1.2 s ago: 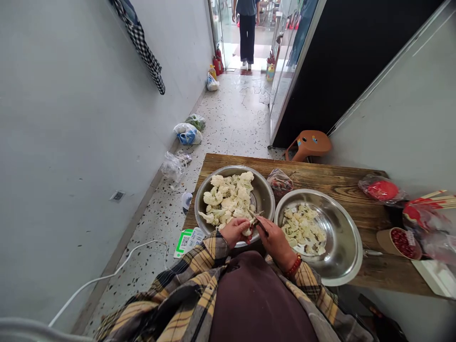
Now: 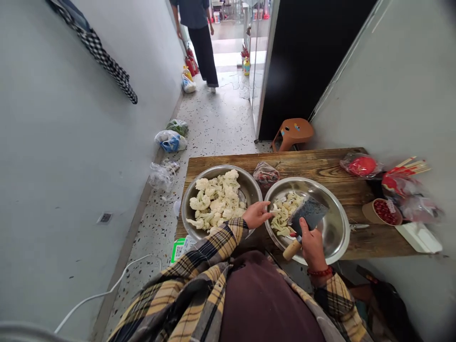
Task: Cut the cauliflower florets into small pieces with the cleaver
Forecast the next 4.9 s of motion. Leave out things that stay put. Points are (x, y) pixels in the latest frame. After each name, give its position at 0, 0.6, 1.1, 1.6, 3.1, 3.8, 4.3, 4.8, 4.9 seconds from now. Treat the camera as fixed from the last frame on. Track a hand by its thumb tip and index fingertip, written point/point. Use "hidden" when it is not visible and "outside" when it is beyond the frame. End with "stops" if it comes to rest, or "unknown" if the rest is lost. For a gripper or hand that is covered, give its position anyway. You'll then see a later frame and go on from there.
cleaver with wooden handle: (306, 220) (289, 212) (276, 209) (251, 206) (235, 219) (233, 222) hidden hidden hidden
large cauliflower floret: hidden hidden (221, 194) (222, 214) (222, 207) (245, 201) (230, 207) (235, 203) (236, 203)
left hand: (268, 214)/(270, 205) (239, 195)/(235, 190) (228, 196)/(227, 195) (216, 203)/(222, 200) (218, 211)/(214, 209) (235, 215)/(237, 211) (238, 210)/(234, 208) (240, 208)/(238, 207) (240, 209)/(239, 208)
right hand: (301, 218)/(295, 224) (280, 219)/(281, 232) (271, 217)/(279, 230) (257, 209)/(256, 219) (242, 220)/(242, 216) (242, 210)/(242, 213) (237, 217)/(242, 211) (243, 212)/(244, 221) (243, 211)/(243, 221)

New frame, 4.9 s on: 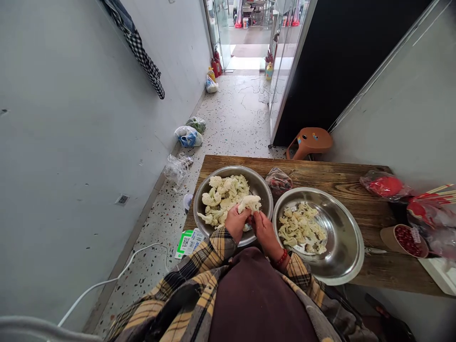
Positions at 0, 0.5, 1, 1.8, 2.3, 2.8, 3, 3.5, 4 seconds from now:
cleaver with wooden handle: hidden hidden (253, 222) (253, 222) (253, 222) (249, 213) (248, 214) (264, 206) (249, 214)
large cauliflower floret: (249, 204) (258, 204) (278, 202) (253, 206) (250, 210) (233, 212) (233, 213) (240, 216) (244, 222)
left hand: (253, 210)/(251, 209) (253, 212)/(250, 205) (274, 214)/(273, 203) (252, 207)/(253, 201) (248, 208)/(250, 208) (234, 207)/(234, 203) (232, 205)/(234, 203) (240, 210)/(238, 208) (253, 218)/(251, 218)
right hand: (255, 213)/(254, 223) (264, 208)/(264, 221) (286, 211)/(286, 225) (275, 205)/(268, 206) (257, 202)/(256, 207) (255, 220)/(257, 211) (255, 223)/(256, 212) (266, 215)/(267, 210) (258, 222)/(250, 214)

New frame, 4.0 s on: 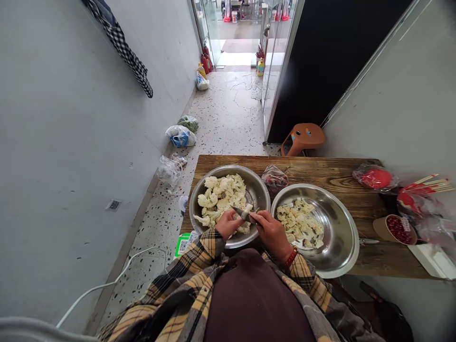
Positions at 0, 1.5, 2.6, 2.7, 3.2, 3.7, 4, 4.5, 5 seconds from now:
cleaver with wooden handle: (247, 217) (254, 221) (256, 200) (247, 200) (229, 222) (235, 222) (270, 195) (259, 199) (254, 202)
large cauliflower floret: (242, 223) (241, 223) (226, 217) (226, 218) (231, 225) (234, 218) (230, 219) (227, 222) (231, 217)
left hand: (252, 219)/(249, 219) (244, 228)/(244, 207) (233, 227)/(228, 208) (234, 227)/(228, 205) (237, 229)/(238, 211) (237, 225)/(237, 211) (236, 226)/(231, 211) (219, 208)/(227, 208) (223, 211)/(232, 207)
right hand: (257, 223)/(248, 214) (257, 226)/(252, 227) (259, 206)/(258, 207) (253, 213)/(251, 209) (241, 229)/(235, 230) (243, 225)/(235, 218) (268, 201)/(266, 203) (262, 204)/(258, 204) (258, 210)/(255, 203)

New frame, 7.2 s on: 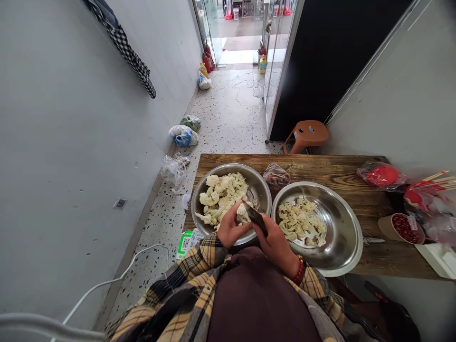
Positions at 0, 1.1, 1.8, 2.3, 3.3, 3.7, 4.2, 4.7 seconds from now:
cleaver with wooden handle: (257, 219) (289, 213) (295, 211) (296, 205) (259, 190) (308, 216) (257, 214) (250, 216)
large cauliflower floret: hidden (237, 209) (247, 208) (229, 201) (212, 213) (231, 208) (236, 208) (240, 214)
right hand: (255, 227)/(251, 217) (284, 216)/(284, 223) (294, 219)/(291, 218) (293, 211)/(294, 220) (255, 193)/(255, 195) (301, 219)/(302, 218) (256, 225)/(253, 228) (255, 226)/(244, 214)

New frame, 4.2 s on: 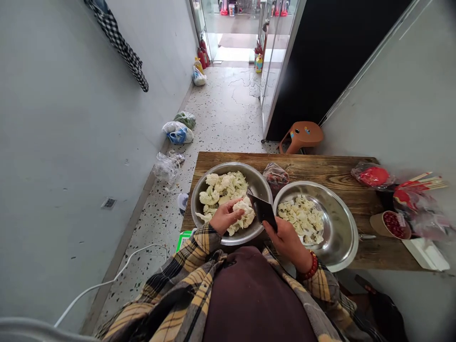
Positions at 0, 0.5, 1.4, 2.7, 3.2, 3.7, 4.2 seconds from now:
cleaver with wooden handle: (264, 213) (258, 215) (257, 217) (254, 228) (280, 217) (332, 219) (306, 218)
large cauliflower floret: (242, 207) (246, 213) (241, 216) (244, 227) (246, 226) (267, 213) hidden
left hand: (246, 211)/(245, 200) (251, 215)/(252, 206) (250, 217)/(251, 212) (249, 232)/(253, 221) (246, 231)/(251, 215) (272, 214)/(270, 210) (239, 195)/(238, 191)
right hand: (264, 224)/(260, 227) (263, 225)/(252, 213) (260, 228)/(247, 218) (255, 237)/(250, 231) (275, 223)/(275, 231) (323, 223)/(320, 234) (300, 218)/(299, 225)

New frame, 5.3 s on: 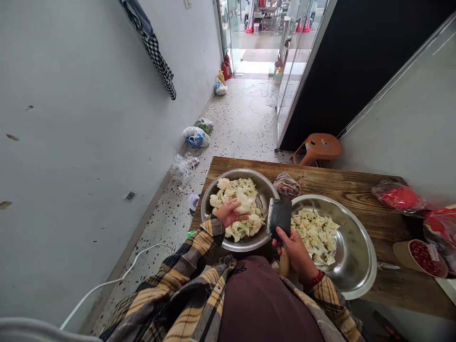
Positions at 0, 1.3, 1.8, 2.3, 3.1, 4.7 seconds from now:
cleaver with wooden handle: (280, 221) hidden (275, 210) (284, 207) (269, 204) (251, 218)
long-stemmed cauliflower floret: (244, 202) (257, 209) (258, 208) (265, 205) (260, 223) (252, 228)
left hand: (241, 202)/(244, 201) (257, 215)/(256, 221) (261, 213)/(258, 219) (269, 212)/(267, 217) (262, 228)/(264, 220) (251, 218)/(249, 221)

